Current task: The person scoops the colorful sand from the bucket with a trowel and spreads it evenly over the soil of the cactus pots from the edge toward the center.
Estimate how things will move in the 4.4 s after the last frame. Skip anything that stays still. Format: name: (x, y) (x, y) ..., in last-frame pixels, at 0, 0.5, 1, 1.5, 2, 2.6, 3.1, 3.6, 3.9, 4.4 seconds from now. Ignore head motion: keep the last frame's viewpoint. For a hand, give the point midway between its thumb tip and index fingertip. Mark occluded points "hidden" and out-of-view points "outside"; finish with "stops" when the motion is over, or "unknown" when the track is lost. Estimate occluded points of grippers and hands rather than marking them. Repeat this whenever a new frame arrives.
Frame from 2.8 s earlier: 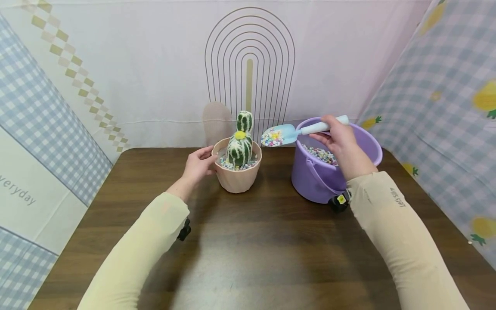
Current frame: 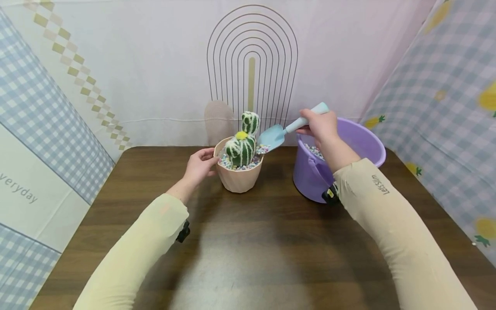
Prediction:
light blue trowel: (287, 130) (286, 128) (283, 128) (280, 128) (283, 127) (315, 120) (342, 115) (357, 117) (363, 121) (368, 128)
left hand: (220, 153) (219, 152) (219, 152) (219, 152) (218, 151) (225, 153) (233, 159) (269, 161) (287, 156) (298, 146)
right hand: (305, 114) (303, 111) (300, 112) (292, 110) (299, 108) (340, 101) (370, 96) (386, 98) (392, 103) (392, 111)

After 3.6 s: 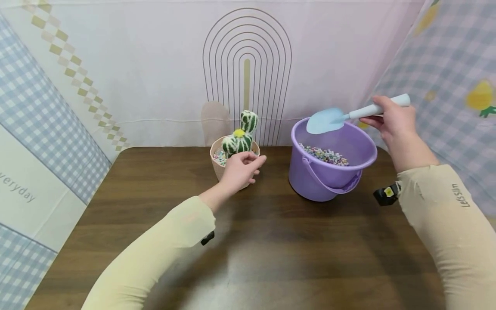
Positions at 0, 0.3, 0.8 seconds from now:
light blue trowel: (349, 116) (354, 120) (359, 127)
left hand: (265, 159) (283, 154) (293, 145)
right hand: (376, 98) (381, 103) (382, 110)

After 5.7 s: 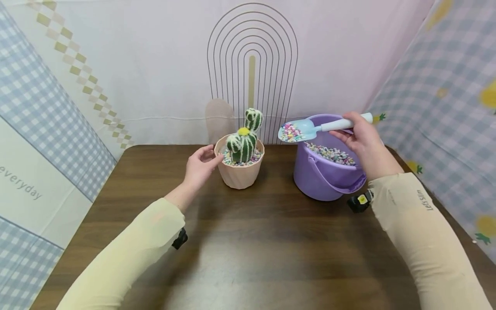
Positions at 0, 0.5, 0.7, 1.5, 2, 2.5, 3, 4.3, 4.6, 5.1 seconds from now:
light blue trowel: (320, 128) (319, 129) (318, 129) (317, 129) (317, 129) (309, 130) (302, 131) (298, 130) stops
right hand: (345, 116) (343, 116) (344, 116) (342, 116) (341, 115) (332, 116) (324, 116) (316, 113) stops

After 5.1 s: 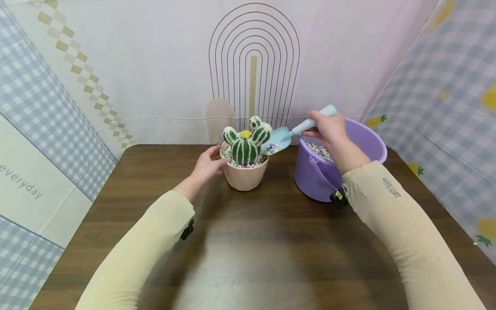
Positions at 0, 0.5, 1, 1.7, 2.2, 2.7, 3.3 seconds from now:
light blue trowel: (293, 132) (292, 130) (290, 127) (283, 125) (289, 122) (317, 117) (357, 113)
left hand: (227, 152) (226, 153) (225, 150) (225, 149) (224, 150) (226, 158) (271, 160)
right hand: (313, 116) (310, 113) (306, 111) (296, 111) (306, 107) (341, 100) (388, 95)

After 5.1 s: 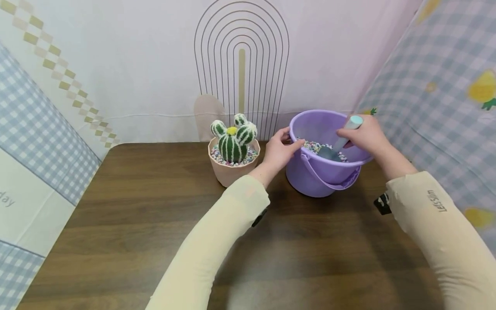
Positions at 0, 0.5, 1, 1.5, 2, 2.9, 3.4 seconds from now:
light blue trowel: (337, 148) (333, 143) (330, 134) (332, 131) (339, 128) (346, 127) (347, 124)
left hand: (298, 134) (298, 134) (298, 134) (299, 134) (298, 133) (297, 134) (293, 145)
right hand: (341, 132) (349, 125) (354, 117) (357, 116) (364, 114) (372, 113) (374, 111)

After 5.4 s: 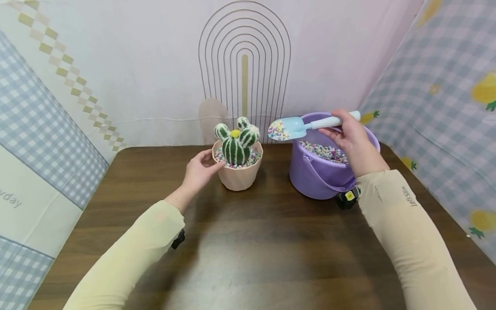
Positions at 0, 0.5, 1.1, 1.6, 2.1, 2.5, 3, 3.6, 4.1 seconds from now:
light blue trowel: (308, 126) (308, 125) (301, 128) (292, 130) (286, 131) stops
left hand: (221, 156) (213, 149) (217, 150) (218, 148) (218, 148) (218, 148) (221, 150) (220, 148) (217, 150)
right hand: (335, 113) (334, 113) (326, 115) (315, 116) (308, 117) stops

